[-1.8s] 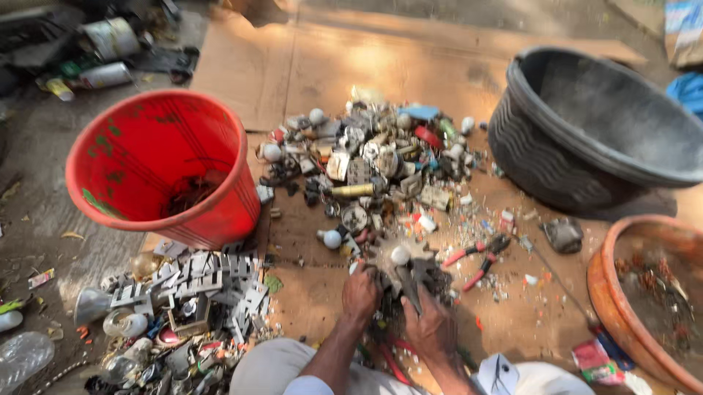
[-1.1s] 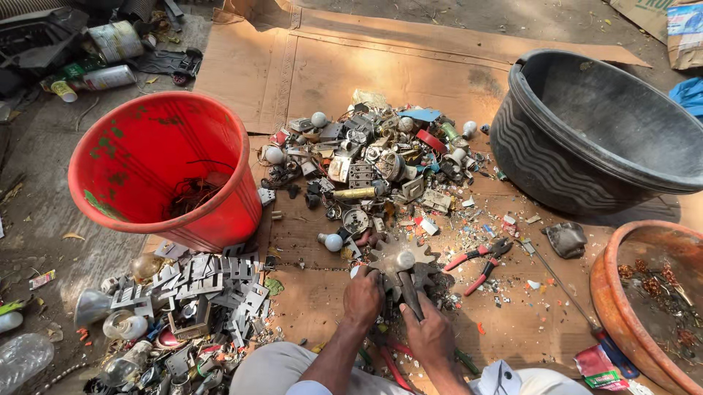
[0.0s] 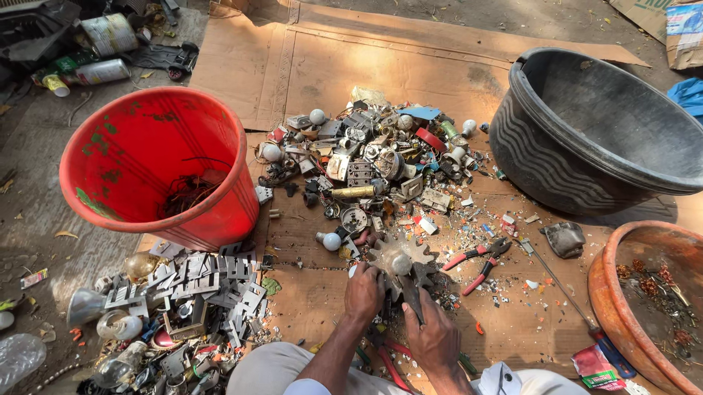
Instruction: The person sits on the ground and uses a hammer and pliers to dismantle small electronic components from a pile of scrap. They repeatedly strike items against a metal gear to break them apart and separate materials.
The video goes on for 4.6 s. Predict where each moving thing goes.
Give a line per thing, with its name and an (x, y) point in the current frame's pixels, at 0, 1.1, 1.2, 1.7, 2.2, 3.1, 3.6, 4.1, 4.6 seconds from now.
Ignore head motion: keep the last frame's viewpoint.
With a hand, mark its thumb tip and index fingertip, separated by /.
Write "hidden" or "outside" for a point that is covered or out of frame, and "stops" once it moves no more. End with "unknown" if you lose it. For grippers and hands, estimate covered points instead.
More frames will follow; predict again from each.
metal hammer: (410, 289) (411, 289) (408, 290) (403, 289) (406, 287) (416, 288) (425, 298) stops
small dark metal component: (380, 280) (381, 281) (381, 281) (381, 280) (381, 280) (383, 282) (396, 290) (405, 296) (405, 302)
left hand: (381, 275)/(379, 271) (381, 275)/(379, 273) (380, 277)/(379, 274) (378, 278)/(378, 274) (378, 277)/(379, 272) (380, 276)/(379, 273) (390, 285)/(390, 291) (402, 296)/(402, 303) (399, 294)/(400, 305)
right hand: (408, 309)/(421, 290) (408, 309)/(422, 289) (405, 310)/(418, 287) (405, 309)/(418, 289) (405, 306)/(416, 289) (408, 302)/(408, 299) (413, 298)/(419, 285) (409, 294)/(399, 297) (416, 294)/(407, 297)

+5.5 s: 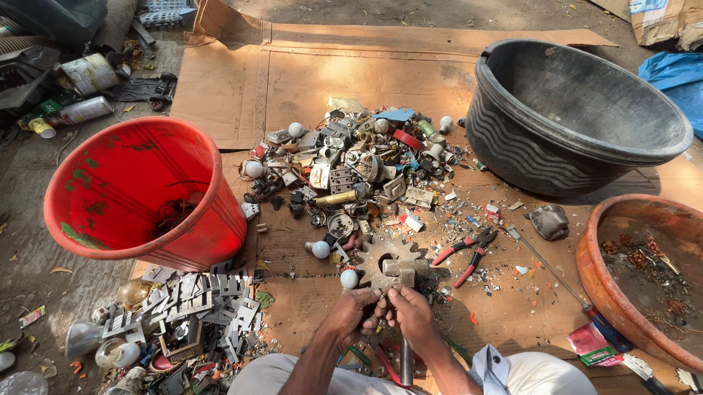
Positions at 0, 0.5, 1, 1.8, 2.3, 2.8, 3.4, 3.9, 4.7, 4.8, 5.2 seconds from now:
red-handled pliers: (470, 250) (470, 250) (470, 250) (465, 247) (436, 279) (378, 305) (378, 305) (374, 301) (364, 302) (374, 302) (388, 289)
small dark metal component: (383, 295) (395, 290) (360, 279) (359, 275) (367, 274) (360, 266) (362, 262) (353, 261) (342, 258) (345, 257) (354, 256)
left hand: (376, 292)/(379, 303) (384, 282)/(396, 287) (367, 278)/(368, 278) (363, 275)/(358, 272) (357, 274)/(361, 272) (355, 268)/(358, 265) (356, 263)/(357, 265) (351, 261)/(353, 263) (338, 255)/(344, 253) (343, 255)/(347, 253) (347, 257)/(359, 254)
right hand: (392, 292)/(382, 297) (411, 280)/(386, 287) (553, 267)/(547, 258) (470, 261)/(475, 269) (448, 302)/(437, 281) (392, 350)/(379, 315) (390, 350)/(373, 317) (378, 338)/(379, 335) (374, 335)/(374, 308) (377, 332)/(378, 306) (392, 319)/(397, 298)

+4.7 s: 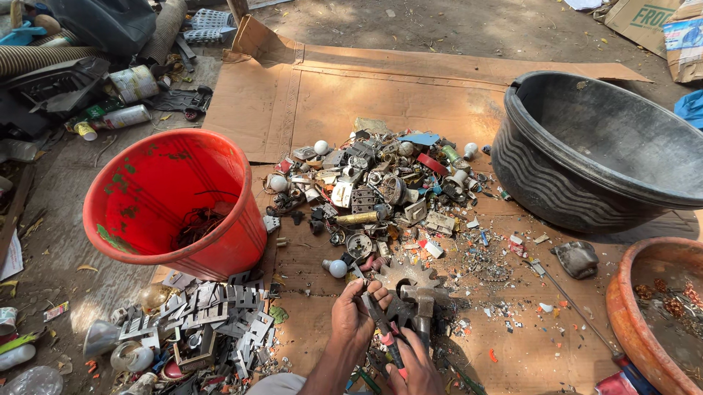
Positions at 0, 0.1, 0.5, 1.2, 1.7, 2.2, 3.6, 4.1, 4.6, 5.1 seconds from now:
red-handled pliers: (383, 331) (394, 332) (410, 320) (395, 325) (393, 324) (420, 313) (433, 321) (476, 335) (516, 349) (555, 361)
small dark metal component: (362, 282) (366, 282) (375, 282) (366, 280) (365, 281) (380, 287) hidden hidden hidden hidden
left hand: (359, 279)/(365, 277) (363, 279)/(368, 277) (368, 283)/(380, 280) (362, 279)/(373, 276) (360, 281)/(370, 277) (373, 290)/(377, 283) (343, 288)/(367, 287) (454, 267)/(458, 262) (427, 273)/(429, 277) (429, 297)/(426, 292)
right hand: (390, 365)/(392, 337) (394, 363)/(395, 335) (411, 351)/(417, 329) (402, 359)/(407, 336) (401, 355)/(403, 332) (409, 347)/(414, 331) (416, 341)/(418, 333) (403, 337)/(404, 333) (413, 331)/(416, 332) (515, 358)/(519, 364)

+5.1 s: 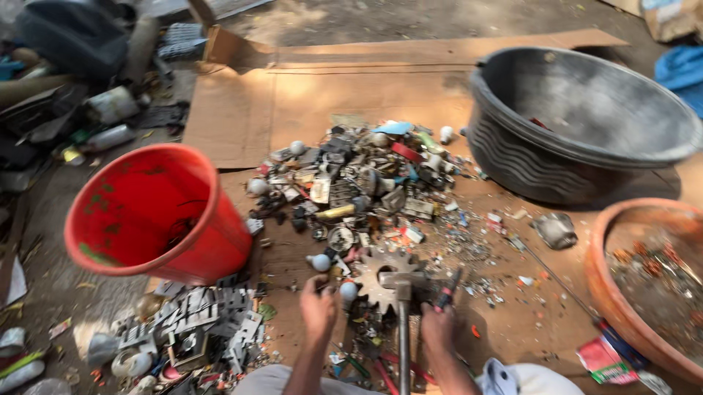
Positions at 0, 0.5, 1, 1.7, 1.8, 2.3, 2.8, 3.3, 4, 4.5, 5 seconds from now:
metal hammer: (403, 309) (403, 309) (403, 309) (403, 309) (403, 309) (403, 309) (333, 306) (288, 315) (278, 317) (269, 316) (257, 312)
red-handled pliers: (447, 294) (360, 299) stops
small orange component: hidden hidden (351, 241) (304, 323) (301, 323) (297, 320) (287, 301) (279, 301) (290, 300) (291, 303) (289, 292)
left hand: (326, 284)/(324, 280) (323, 296)/(319, 289) (315, 301)/(312, 288) (298, 319)/(303, 317) (294, 318)/(300, 317) (288, 314)/(296, 321) (284, 308)/(281, 302) (286, 311)/(284, 303) stops
right hand: (423, 304)/(428, 308) (387, 256)/(391, 250) (362, 251)/(357, 248) (313, 320)/(315, 317) (310, 318)/(312, 316) (309, 315)/(308, 314) (327, 318)/(329, 321) (306, 331)/(315, 305) (308, 328)/(318, 295) (310, 326)/(321, 295) (313, 318)/(319, 302)

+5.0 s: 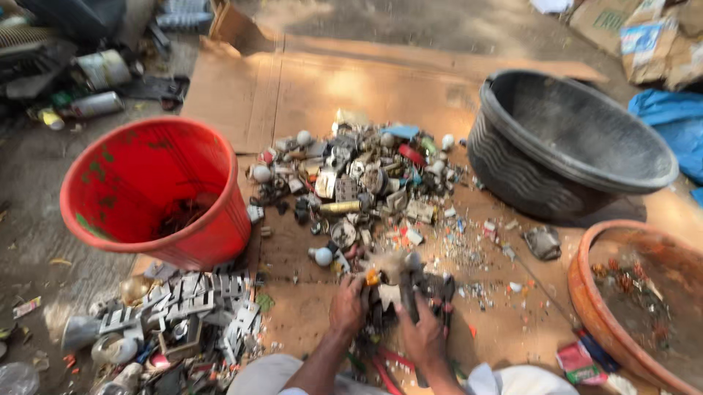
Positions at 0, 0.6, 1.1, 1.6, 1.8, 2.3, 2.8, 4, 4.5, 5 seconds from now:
metal hammer: (408, 287) (408, 306) (408, 306) (408, 306) (408, 306) (408, 306) (412, 310) (413, 319) (405, 304) (402, 298)
small orange component: (371, 278) (382, 291) (379, 304) (369, 306) (366, 315) hidden hidden hidden hidden hidden
orange casing fragment: hidden hidden hidden (335, 300) (191, 336) stops
left hand: (366, 296)/(368, 284) (378, 301)/(382, 293) (363, 291)/(370, 293) (369, 309)/(370, 306) (370, 323)/(369, 317) (337, 303)/(338, 289) (376, 291)/(374, 289) (224, 307)/(214, 305) (330, 287)/(328, 281) (390, 319)/(384, 303)
right hand: (401, 311)/(406, 298) (407, 306)/(410, 294) (395, 307)/(389, 301) (386, 311)/(379, 309) (378, 322)/(378, 321) (412, 300)/(402, 300) (413, 299)/(409, 297) (414, 294)/(409, 295) (408, 298)/(402, 301) (396, 306)/(389, 302)

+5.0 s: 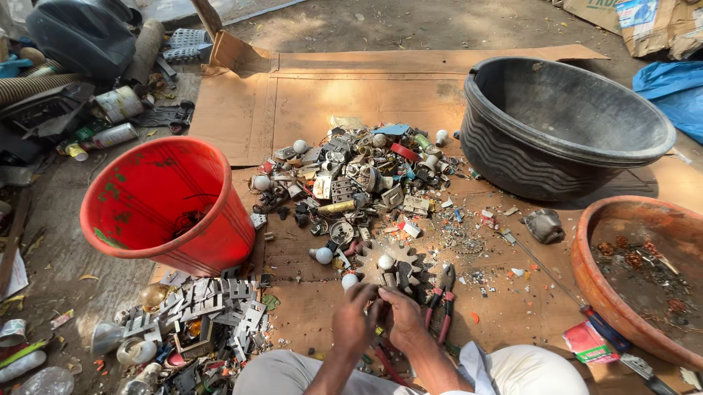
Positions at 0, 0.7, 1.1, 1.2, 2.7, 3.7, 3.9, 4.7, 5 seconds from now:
metal hammer: (390, 282) (394, 283) (378, 287) (380, 285) (381, 290) (388, 304) (388, 303) (375, 333) (370, 343)
left hand: (375, 300)/(369, 286) (362, 281)/(359, 279) (362, 284)/(358, 283) (358, 285)/(358, 283) (361, 280)/(358, 284) (330, 261)/(345, 255) (328, 264)/(342, 260) (408, 269)/(405, 270) (412, 271)/(405, 272)
right hand: (385, 290)/(378, 287) (388, 300)/(402, 297) (380, 298)/(391, 282) (381, 298)/(390, 284) (385, 302)/(392, 288) (388, 316)/(382, 325) (386, 316)/(381, 324) (361, 353)/(361, 354) (359, 354)/(359, 356)

